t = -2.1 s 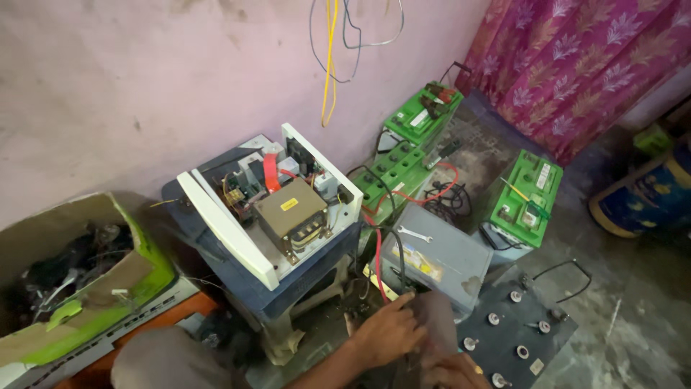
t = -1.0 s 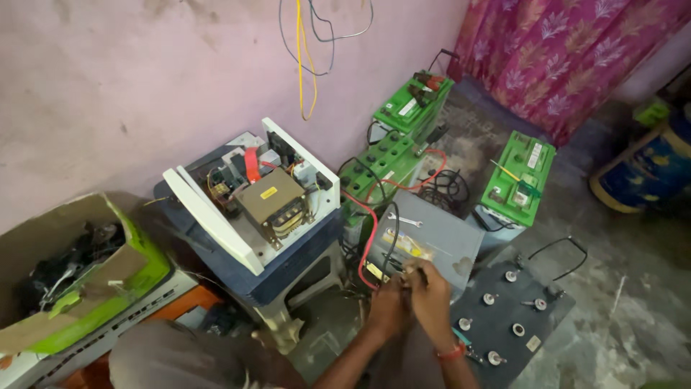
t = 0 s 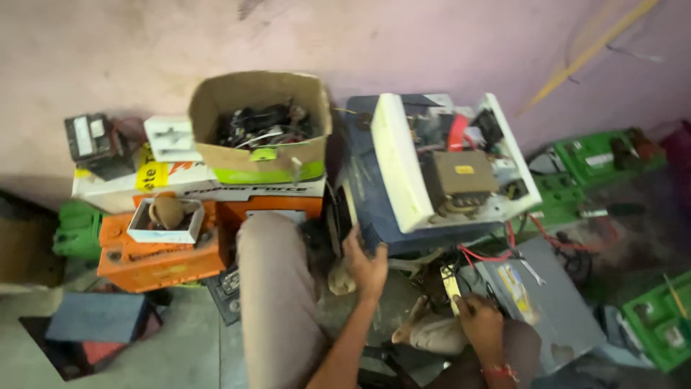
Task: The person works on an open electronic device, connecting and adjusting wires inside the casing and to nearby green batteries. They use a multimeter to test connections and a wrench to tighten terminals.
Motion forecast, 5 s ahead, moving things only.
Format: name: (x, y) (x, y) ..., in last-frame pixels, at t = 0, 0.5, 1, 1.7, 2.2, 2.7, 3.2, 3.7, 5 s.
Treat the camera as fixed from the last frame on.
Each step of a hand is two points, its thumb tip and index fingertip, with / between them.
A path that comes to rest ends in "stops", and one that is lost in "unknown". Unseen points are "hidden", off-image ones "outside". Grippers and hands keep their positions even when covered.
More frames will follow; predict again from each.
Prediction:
silver open-ended wrench: (531, 270) (531, 270) (531, 270) (531, 270) (541, 274) (539, 281) (533, 257) hidden (509, 251)
black inverter battery cable: (488, 286) (473, 281) (471, 263) (492, 278) (528, 264) stops
left hand: (381, 245)/(358, 227) (391, 229)/(363, 212) (392, 225)/(364, 212) (400, 230)/(378, 220) (531, 300)/(532, 277) (520, 254)/(519, 246) (498, 233)/(489, 234) (502, 237)/(493, 234) (492, 238)/(492, 237)
right hand: (458, 301)/(463, 301) (456, 297)/(460, 298) (454, 295)/(455, 294) (486, 309)/(489, 309) (561, 284)/(559, 276) (561, 280)/(563, 274) (562, 251)/(557, 248) (526, 226)/(529, 225) (539, 243)/(539, 246)

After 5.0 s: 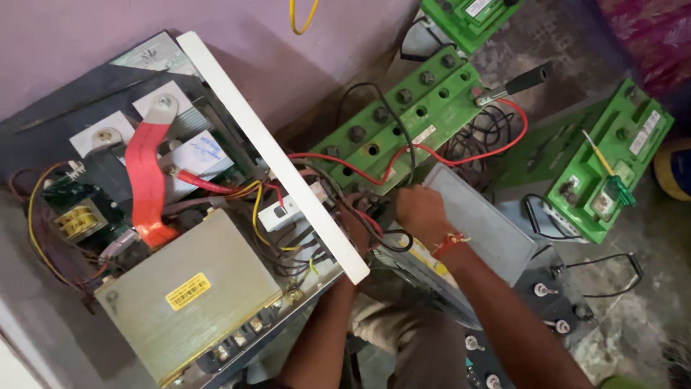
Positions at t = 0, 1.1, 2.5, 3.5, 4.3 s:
right hand: (402, 206)/(404, 207) (385, 213)/(394, 213) (397, 223)/(404, 222) (396, 206)/(399, 204) (385, 211)/(392, 213)

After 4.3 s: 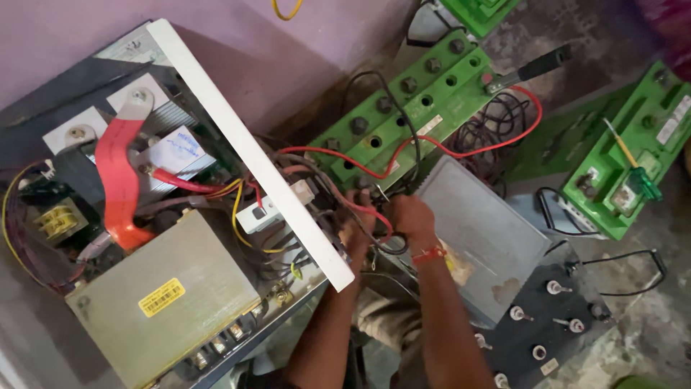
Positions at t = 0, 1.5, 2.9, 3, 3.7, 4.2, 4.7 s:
left hand: (365, 193)/(356, 197) (360, 192)/(351, 196) (360, 192)/(335, 181) (360, 189)/(332, 178) (359, 190)/(337, 187) (357, 189)/(330, 184) (359, 190)/(334, 190)

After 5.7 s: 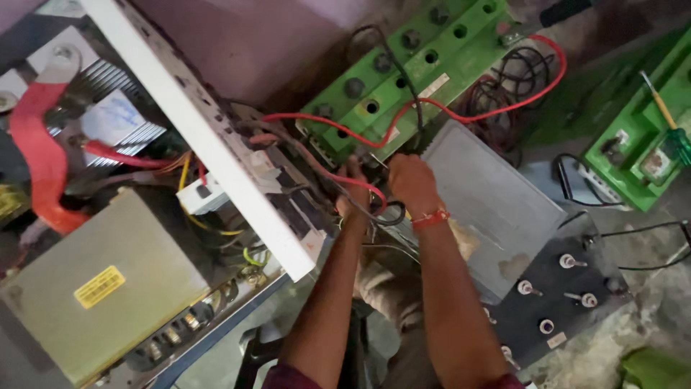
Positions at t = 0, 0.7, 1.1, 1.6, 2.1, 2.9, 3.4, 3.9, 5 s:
left hand: (356, 160)/(351, 166) (356, 163)/(353, 168) (352, 158)/(345, 167) (353, 159)/(350, 166) (351, 157)/(356, 165) (353, 162)/(353, 168) (349, 158)/(364, 176) (344, 159)/(358, 169) (348, 157)/(359, 167)

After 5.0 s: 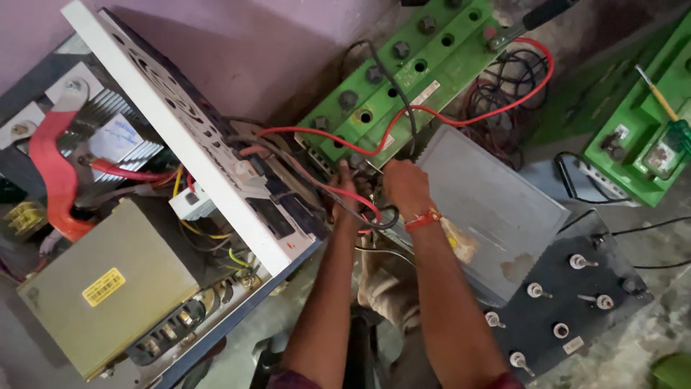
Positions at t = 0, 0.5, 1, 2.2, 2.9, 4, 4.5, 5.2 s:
silver open-ended wrench: (375, 168) (375, 164) (434, 166) (464, 194) stops
black inverter battery cable: (374, 225) (374, 225) (374, 225) (384, 214) (351, 229) (345, 291) outside hidden
red inverter battery cable: (355, 197) (355, 197) (355, 197) (358, 192) (358, 198) (355, 219) (375, 235) (348, 236)
left hand: (342, 164)/(355, 172) (347, 173)/(350, 178) (370, 244)/(366, 233) (371, 241)/(354, 214) (374, 229)/(363, 213) (348, 271)/(344, 254) (370, 316)/(370, 306) (342, 321)/(340, 315)
right hand: (390, 179)/(391, 175) (387, 173)/(393, 173) (438, 176)/(444, 174) (381, 174)/(377, 174) (371, 188)/(371, 180) (371, 210)/(362, 201) (394, 261)/(390, 242) (536, 250)/(536, 228)

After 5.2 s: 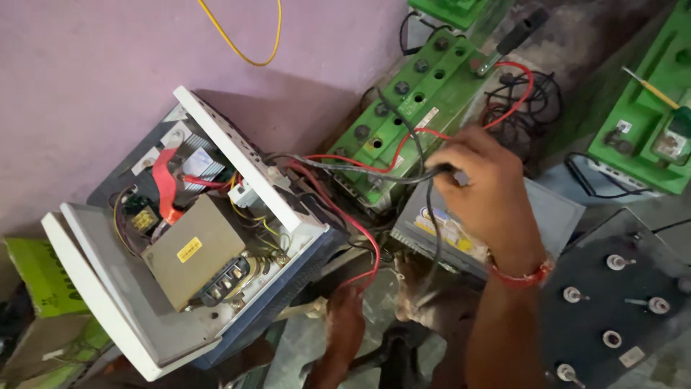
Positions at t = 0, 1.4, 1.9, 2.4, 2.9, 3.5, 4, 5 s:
black inverter battery cable: (426, 176) (419, 151) (385, 193) (363, 197) (372, 194) (372, 188) (373, 190) (386, 180)
red inverter battery cable: (361, 229) (318, 196) stops
left hand: (359, 297)/(357, 293) (436, 175)/(455, 178) (393, 210)/(397, 205) (374, 214)/(368, 205) (389, 251)/(377, 226) (366, 208)/(349, 205) (365, 201)/(369, 195) (384, 193)/(376, 190)
right hand: (440, 175)/(432, 158) (491, 149)/(488, 142) (462, 161)/(459, 156) (365, 207)/(374, 206) (367, 205)/(374, 205) (373, 207)/(377, 204) (376, 204)/(375, 202) (402, 179)/(400, 173)

